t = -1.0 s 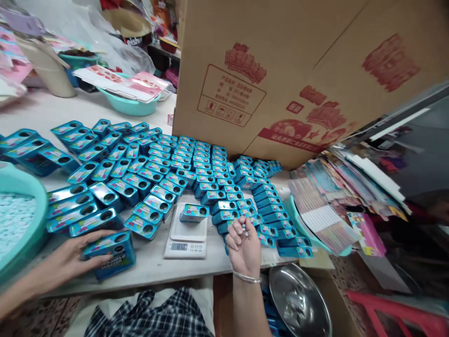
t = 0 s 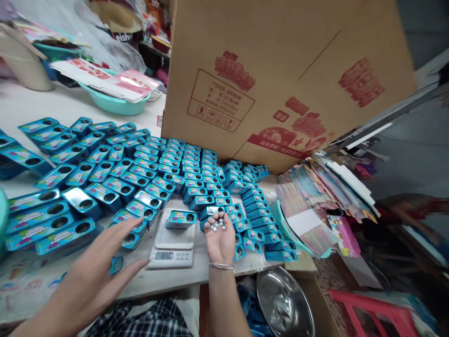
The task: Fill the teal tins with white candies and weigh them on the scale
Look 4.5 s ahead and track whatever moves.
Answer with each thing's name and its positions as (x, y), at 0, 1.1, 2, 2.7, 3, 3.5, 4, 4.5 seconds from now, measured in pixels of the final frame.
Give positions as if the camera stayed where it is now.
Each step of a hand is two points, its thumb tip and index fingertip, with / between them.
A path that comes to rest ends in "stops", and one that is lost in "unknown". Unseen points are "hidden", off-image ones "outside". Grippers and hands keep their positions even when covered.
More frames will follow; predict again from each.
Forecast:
teal candy tin: (181, 219) (201, 207) (184, 215) (184, 220) (184, 220) (188, 218) (187, 219) (183, 219)
handful of white candies: (217, 224) (201, 215) (216, 220) (239, 232) (235, 230) (205, 212) (209, 212) (255, 228)
left hand: (151, 251)/(150, 214) (187, 215)/(206, 215) (183, 223)/(188, 210) (171, 213)/(167, 181) (172, 222)/(175, 191) (190, 227)/(200, 209) (190, 225)/(197, 212) (174, 219)/(178, 197)
right hand: (224, 212)/(222, 216) (206, 203)/(205, 204) (222, 209)/(225, 210) (244, 218)/(246, 221) (241, 214)/(242, 218) (216, 197)/(211, 202) (217, 197)/(215, 202) (253, 214)/(259, 223)

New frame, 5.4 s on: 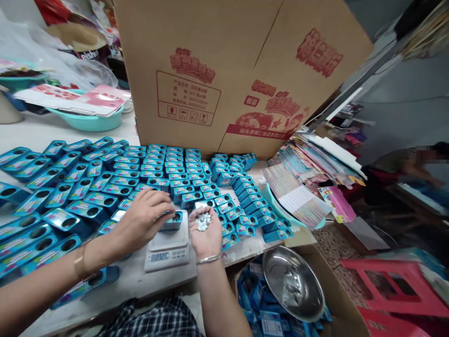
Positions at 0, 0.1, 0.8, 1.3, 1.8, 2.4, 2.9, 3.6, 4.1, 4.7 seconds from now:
teal candy tin: (170, 220) (184, 213) (168, 218) (169, 215) (178, 208) (172, 207) (168, 220) (168, 220) (174, 221) (208, 236)
handful of white candies: (203, 221) (192, 221) (228, 224) (204, 221) (194, 220) (193, 218) (210, 219) (208, 220) (222, 218) (262, 235)
left hand: (173, 214)/(176, 215) (183, 215)/(190, 214) (165, 222)/(169, 205) (162, 222)/(171, 210) (170, 212)/(179, 202) (168, 213)/(174, 201) (167, 226)/(167, 214) (163, 227)/(164, 202) (168, 229)/(179, 214) (200, 235)/(212, 234)
right hand: (208, 207)/(209, 210) (198, 207)/(198, 208) (231, 210)/(233, 215) (210, 210)/(210, 211) (200, 207)/(200, 206) (200, 207)/(200, 206) (215, 206)/(215, 205) (214, 208)/(213, 207) (229, 208)/(229, 206) (269, 227)/(273, 226)

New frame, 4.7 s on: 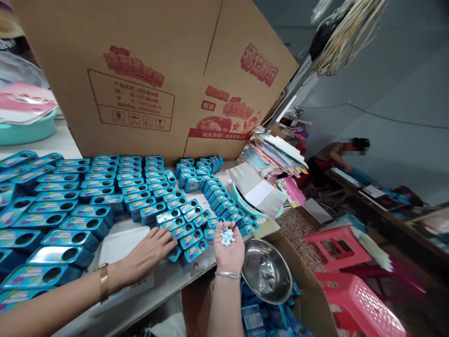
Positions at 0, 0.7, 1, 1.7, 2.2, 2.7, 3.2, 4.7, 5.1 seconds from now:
teal candy tin: (173, 252) (168, 247) (168, 247) (168, 247) (171, 245) (183, 236) stops
handful of white candies: (227, 237) (221, 237) (173, 237) (228, 235) (223, 223) (246, 226) (231, 236) (178, 238) (166, 229)
teal candy tin: (196, 250) (196, 250) (196, 250) (196, 250) (198, 249) (209, 243) stops
left hand: (163, 252)/(178, 248) (169, 213)/(167, 221) (175, 224)/(179, 222) (166, 255)/(145, 241) (166, 233)/(176, 235) (181, 227)/(186, 225) (130, 252)/(148, 252) unknown
right hand: (233, 227)/(235, 225) (227, 224)/(228, 225) (181, 220)/(179, 219) (233, 224)/(235, 225) (228, 211)/(230, 211) (251, 217)/(254, 218) (233, 223)/(237, 223) (182, 220)/(182, 223) (168, 212)/(168, 216)

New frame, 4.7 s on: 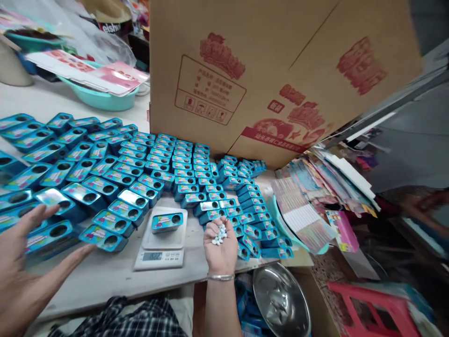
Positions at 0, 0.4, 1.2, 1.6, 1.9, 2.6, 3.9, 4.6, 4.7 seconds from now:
teal candy tin: (168, 222) (168, 222) (170, 220) (171, 221) (178, 194) (183, 202) (165, 218) (170, 218) (170, 219)
handful of white candies: (220, 235) (211, 222) (204, 215) (203, 222) (189, 219) (193, 215) (208, 216) (194, 210) (198, 209)
right hand: (226, 219)/(225, 221) (215, 206)/(214, 210) (212, 199)/(209, 204) (211, 212)/(209, 211) (196, 205)/(196, 202) (200, 203)/(200, 202) (214, 201)/(212, 206) (205, 194)/(199, 201) (207, 194)/(204, 201)

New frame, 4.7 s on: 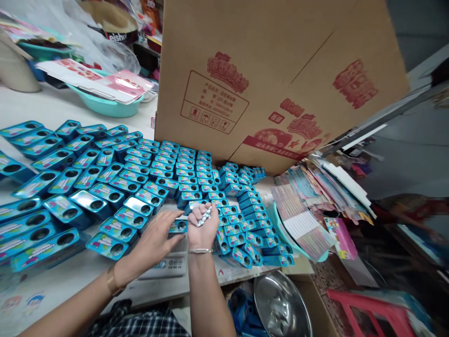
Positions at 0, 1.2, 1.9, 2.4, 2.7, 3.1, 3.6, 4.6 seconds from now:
teal candy tin: (177, 227) (177, 230) (51, 275) (65, 251) (70, 250) stops
handful of white candies: (203, 217) (218, 226) (223, 232) (226, 233) (249, 240) (272, 257) (281, 263) (286, 270)
left hand: (181, 233)/(184, 213) (166, 240)/(181, 225) (57, 276)/(64, 253) (76, 257)/(36, 245) unknown
right hand: (213, 202)/(209, 209) (223, 210)/(224, 220) (226, 215)/(229, 224) (227, 216)/(229, 225) (252, 226)/(254, 235) (282, 247)/(275, 252) (293, 252)/(286, 258) (295, 256)/(290, 264)

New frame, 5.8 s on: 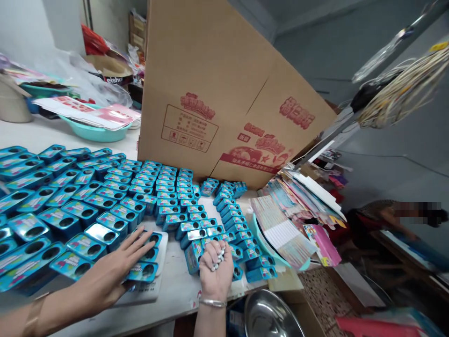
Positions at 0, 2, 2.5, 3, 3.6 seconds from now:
handful of white candies: (218, 258) (194, 240) (184, 248) (170, 242) (169, 244)
teal candy tin: (149, 240) (149, 235) (153, 234) (158, 226) (153, 227)
teal candy tin: (144, 255) (20, 312) stops
teal candy tin: (139, 272) (28, 335) stops
right hand: (224, 241)/(223, 251) (196, 226)/(197, 232) (195, 234)/(192, 238) (180, 230)/(177, 232) (181, 232)/(179, 233)

